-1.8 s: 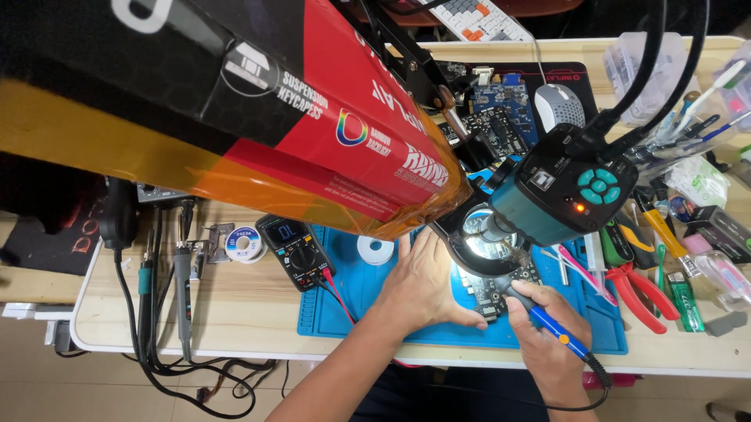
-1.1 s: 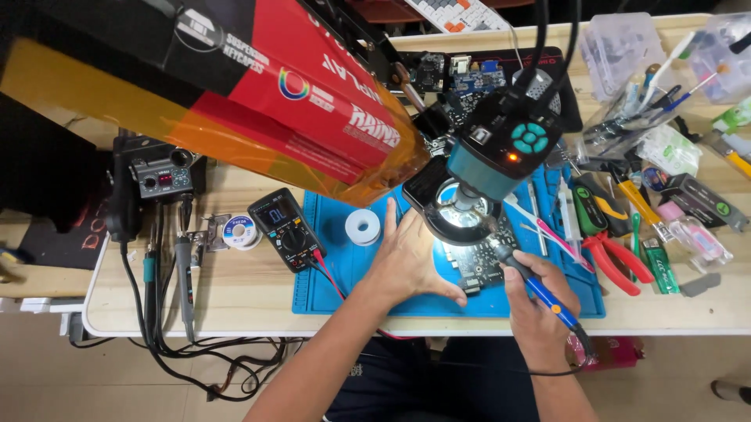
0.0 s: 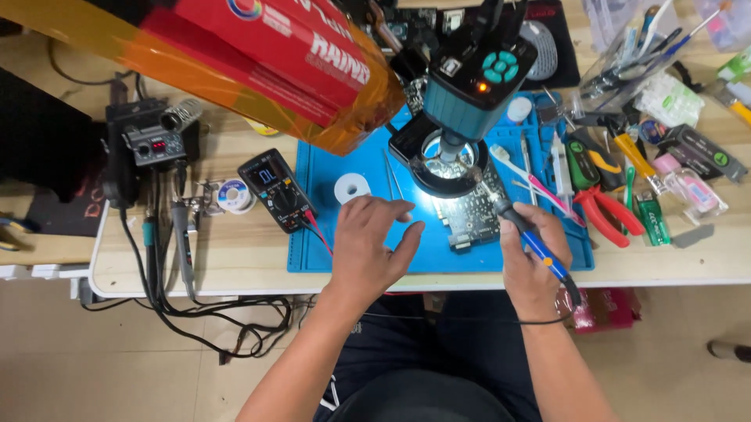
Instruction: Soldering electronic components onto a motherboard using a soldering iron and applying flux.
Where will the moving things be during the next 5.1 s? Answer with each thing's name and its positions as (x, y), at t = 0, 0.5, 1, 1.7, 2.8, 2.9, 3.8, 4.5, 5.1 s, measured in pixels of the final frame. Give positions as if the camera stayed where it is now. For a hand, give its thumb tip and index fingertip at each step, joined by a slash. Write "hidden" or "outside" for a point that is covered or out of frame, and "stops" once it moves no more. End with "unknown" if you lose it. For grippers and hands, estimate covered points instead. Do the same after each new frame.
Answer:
blue soldering iron: (532, 240) (546, 210) (537, 196) (532, 196) (528, 198) stops
left hand: (420, 224)/(415, 208) (458, 242)/(420, 169) (462, 244)/(425, 166) (462, 244)/(427, 159) (458, 243)/(424, 171) stops
right hand: (508, 219)/(516, 208) (513, 196)/(514, 188) (505, 187)/(505, 184) (496, 192)/(494, 192) stops

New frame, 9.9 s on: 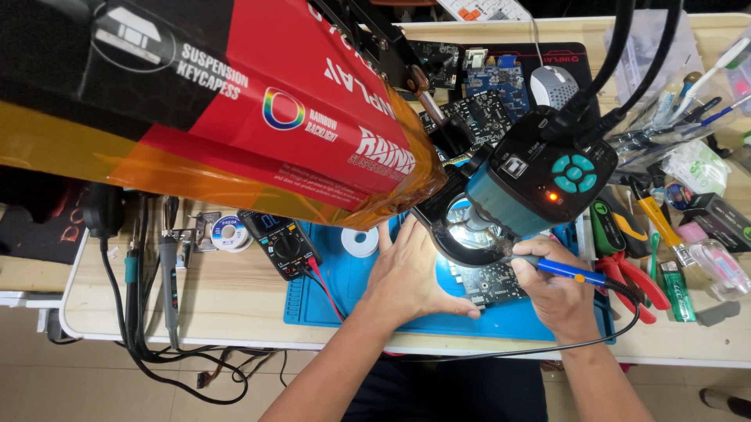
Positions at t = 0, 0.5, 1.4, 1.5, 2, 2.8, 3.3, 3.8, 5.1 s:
left hand: (475, 305)/(439, 219) (474, 303)/(440, 221) (473, 305)/(440, 220) (474, 305)/(440, 220) (476, 307)/(441, 222) (472, 310)/(440, 223) (483, 319)/(445, 220) (486, 320)/(446, 221) (475, 321)/(428, 244)

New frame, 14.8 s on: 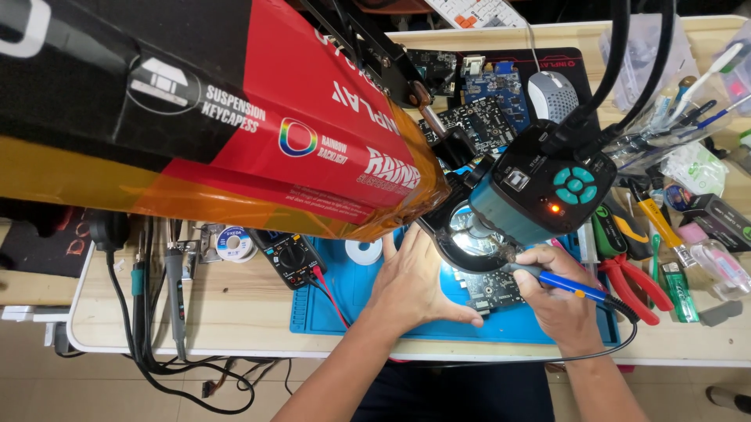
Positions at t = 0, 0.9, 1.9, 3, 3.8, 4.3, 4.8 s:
left hand: (481, 327)/(439, 237) (481, 329)/(436, 244) (479, 331)/(432, 263) (483, 317)/(453, 225) stops

